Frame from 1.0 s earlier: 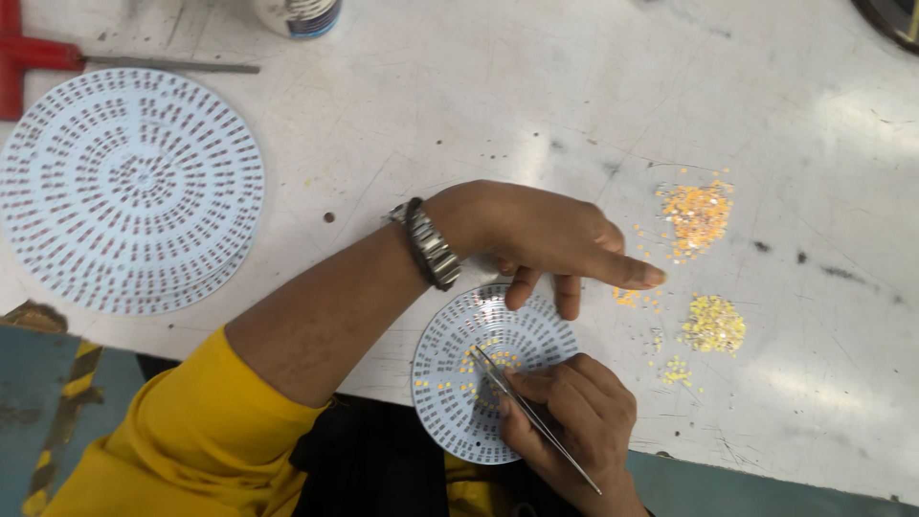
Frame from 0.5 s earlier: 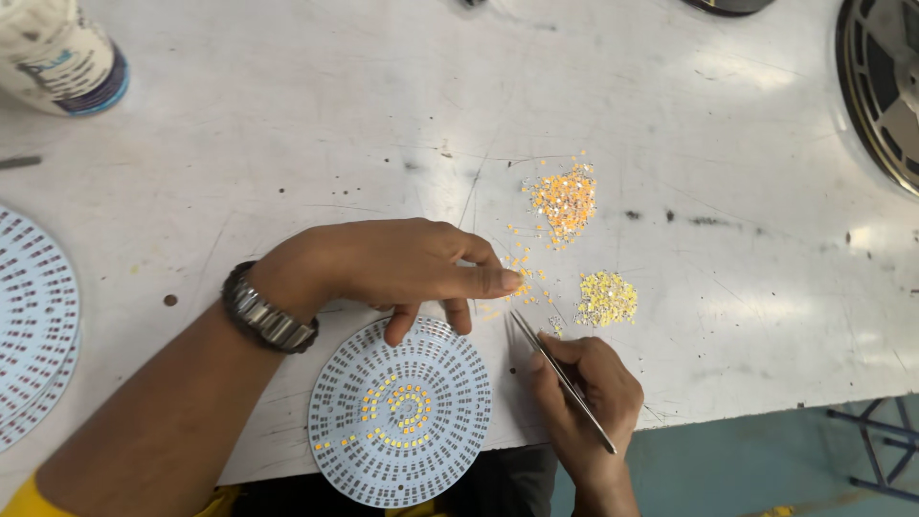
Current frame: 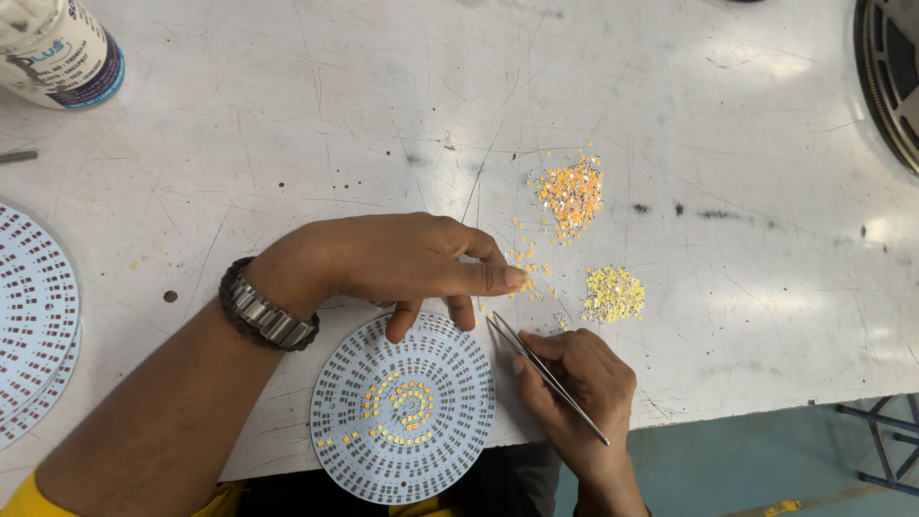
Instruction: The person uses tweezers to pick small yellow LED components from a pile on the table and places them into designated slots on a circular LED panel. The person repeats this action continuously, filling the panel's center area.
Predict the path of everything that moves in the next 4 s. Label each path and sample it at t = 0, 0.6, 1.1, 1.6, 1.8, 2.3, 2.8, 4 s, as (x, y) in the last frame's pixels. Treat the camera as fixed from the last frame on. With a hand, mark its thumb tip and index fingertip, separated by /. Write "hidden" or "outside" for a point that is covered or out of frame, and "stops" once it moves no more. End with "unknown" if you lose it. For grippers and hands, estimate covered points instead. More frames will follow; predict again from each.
metal tweezers: (549, 378) (551, 379) (470, 423) (475, 432) (473, 427) (475, 417) (476, 424) (654, 441)
tiny yellow LED chip: (487, 312) (488, 311) (385, 368) (384, 376) (380, 377) (378, 375) hidden hidden
left hand: (530, 280)/(494, 292) (528, 281)/(491, 283) (533, 269)/(489, 287) (535, 265)/(493, 286) (533, 267)/(490, 283) (536, 265)/(488, 285) (534, 265)/(490, 282) (272, 260)/(323, 220)
right hand: (519, 357)/(534, 342) (520, 359)/(534, 343) (439, 400)/(449, 385) (441, 410)/(448, 386) (439, 412)/(444, 388) (441, 407)/(447, 386) (440, 410)/(446, 389) (641, 424)/(619, 418)

